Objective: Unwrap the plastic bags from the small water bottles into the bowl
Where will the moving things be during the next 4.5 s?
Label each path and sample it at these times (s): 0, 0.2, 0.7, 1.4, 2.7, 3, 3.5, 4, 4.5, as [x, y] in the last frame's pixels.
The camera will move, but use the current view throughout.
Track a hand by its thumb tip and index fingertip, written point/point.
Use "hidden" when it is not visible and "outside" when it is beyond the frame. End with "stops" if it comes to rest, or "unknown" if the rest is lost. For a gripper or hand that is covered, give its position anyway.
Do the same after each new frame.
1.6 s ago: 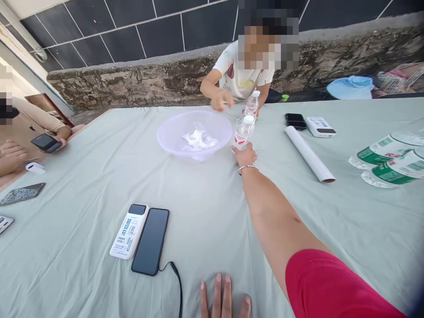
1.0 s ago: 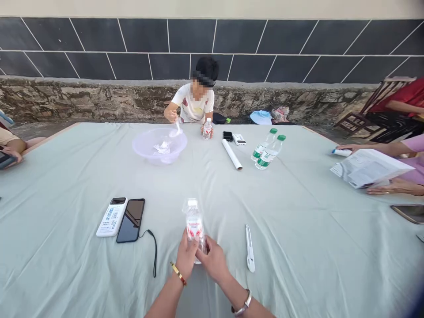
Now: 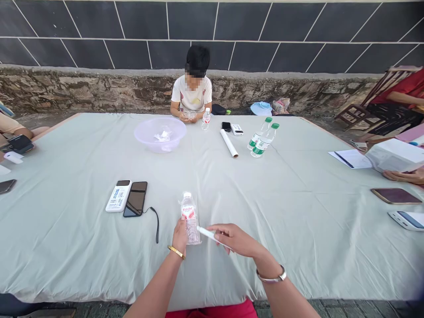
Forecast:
small water bottle with red label: [189, 218] [188, 218] [192, 222] [192, 228] [202, 232] [198, 231] [199, 231] [196, 225] [200, 213]
white utility knife: [212, 236] [218, 257] [221, 215] stops
clear plastic bag: [189, 216] [188, 216] [192, 219] [190, 225] [194, 226] [194, 225] [195, 219] [188, 217] [188, 212]
left hand: [183, 214]/[190, 216] [184, 214]/[188, 216] [194, 223]/[188, 217] [182, 207]/[177, 219] [176, 209]/[172, 215] [182, 215]/[183, 226] [186, 221]/[187, 237] unknown
right hand: [213, 234]/[203, 230] [224, 257]/[214, 255] [222, 217]/[220, 211] [190, 233]/[195, 210] [207, 217]/[190, 224] [201, 224]/[194, 221] [203, 221]/[192, 228] [194, 223]/[197, 215] [197, 214]/[202, 202]

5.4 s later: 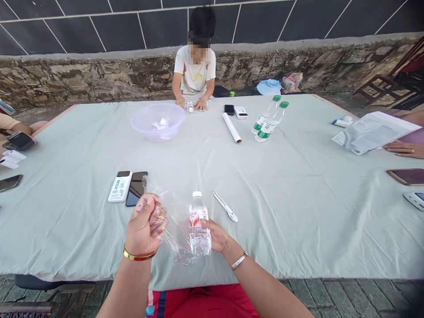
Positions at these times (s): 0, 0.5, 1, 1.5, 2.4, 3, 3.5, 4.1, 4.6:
small water bottle with red label: [199, 225] [218, 209] [211, 199] [213, 188] [216, 174] stops
clear plastic bag: [174, 225] [178, 209] [181, 205] [176, 200] [176, 212] [182, 218] [187, 211] [193, 202] [178, 190]
left hand: [153, 197]/[154, 203] [147, 203]/[139, 192] [163, 221]/[159, 229] [155, 216]/[157, 220] [191, 232]/[183, 237] [179, 203]/[177, 199] [183, 200]/[184, 208] [190, 207]/[194, 198] [182, 183]/[177, 182]
right hand: [200, 221]/[194, 220] [220, 208]/[212, 208] [205, 204]/[207, 194] [213, 186]/[212, 180] [211, 182]/[228, 166] [191, 240]/[185, 236] [190, 210]/[192, 210] [194, 198]/[193, 197] [192, 198]/[191, 189]

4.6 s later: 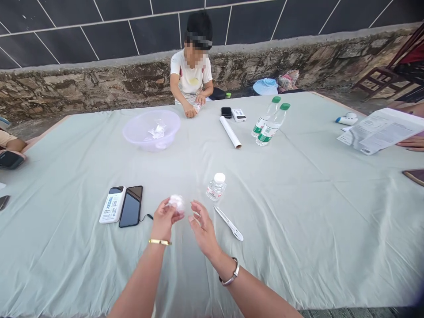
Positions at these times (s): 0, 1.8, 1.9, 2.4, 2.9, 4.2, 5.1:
small water bottle with red label: [197, 107] [197, 107] [197, 107] [197, 107] [197, 107] [185, 127] [142, 276]
white utility knife: [229, 223] [229, 223] [229, 223] [221, 220] [234, 220] hidden [236, 228]
clear plastic bag: [176, 204] [158, 130] [158, 130] hidden hidden hidden hidden
clear plastic bag: hidden [183, 113] [183, 113] [183, 113] [183, 113] [186, 126] [112, 304]
left hand: [178, 201]/[173, 198] [193, 230]/[196, 231] [194, 232]/[196, 232] [198, 248]/[204, 250] [197, 251]/[205, 254] [190, 228]/[187, 208] [169, 225]/[176, 222]
right hand: [189, 218]/[188, 207] [209, 158]/[216, 152] [216, 174]/[221, 166] [225, 233]/[218, 222] [234, 231]/[230, 218] [184, 138]/[192, 135] [187, 233]/[184, 226]

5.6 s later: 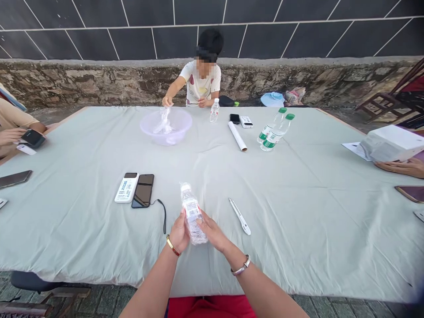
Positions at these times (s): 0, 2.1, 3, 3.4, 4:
small water bottle with red label: [193, 216] [205, 207] [209, 220] [208, 222] [219, 204]
white utility knife: [240, 216] [240, 216] [231, 208] [217, 215] [247, 205]
clear plastic bag: [192, 213] [204, 210] [215, 214] [212, 216] [221, 219]
left hand: [184, 207]/[195, 207] [191, 205]/[191, 217] [197, 204]/[194, 216] [192, 203]/[192, 213] [194, 200]/[194, 211]
right hand: [196, 218]/[191, 209] [198, 217]/[207, 200] [232, 210]/[230, 208] [218, 216]/[215, 218] [218, 205]/[218, 196]

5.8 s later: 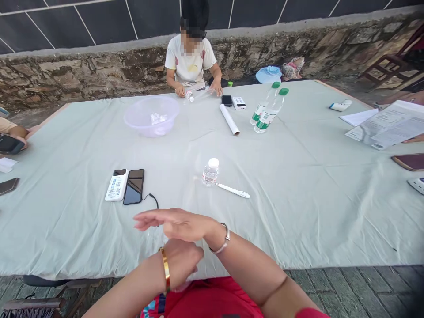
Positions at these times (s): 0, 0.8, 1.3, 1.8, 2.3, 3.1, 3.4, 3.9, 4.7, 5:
small water bottle with red label: [211, 172] [211, 172] [211, 172] [211, 172] [211, 172] [210, 144] [209, 119] stops
clear plastic bag: [180, 281] [166, 217] [187, 217] [190, 197] [167, 181] [161, 118] [160, 117] [160, 117] hidden hidden
left hand: [194, 260]/[195, 262] [165, 222]/[162, 232] [184, 208]/[184, 217] [185, 195]/[180, 186] [175, 176]/[169, 172] [163, 114]/[151, 109] [168, 137]/[163, 130] [201, 202]/[205, 195] [203, 221]/[203, 205] [203, 221]/[204, 205]
right hand: [165, 238]/[135, 226] [195, 206]/[198, 207] [193, 204]/[192, 200] [190, 203]/[192, 188] [212, 187]/[222, 175] [206, 154]/[212, 149] [204, 130]/[212, 126] [197, 165]/[197, 157] [198, 198]/[192, 198] [198, 198]/[192, 198]

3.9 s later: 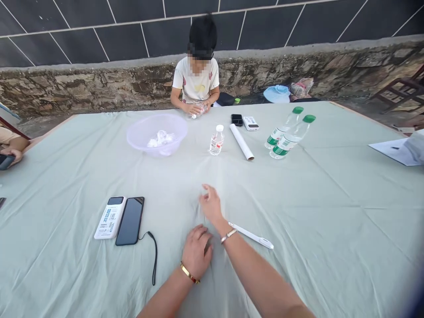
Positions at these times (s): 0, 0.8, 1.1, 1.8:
left hand: [207, 247]/[212, 236] [209, 275]/[210, 251] stops
right hand: [204, 196]/[203, 186] [203, 241]/[196, 239] stops

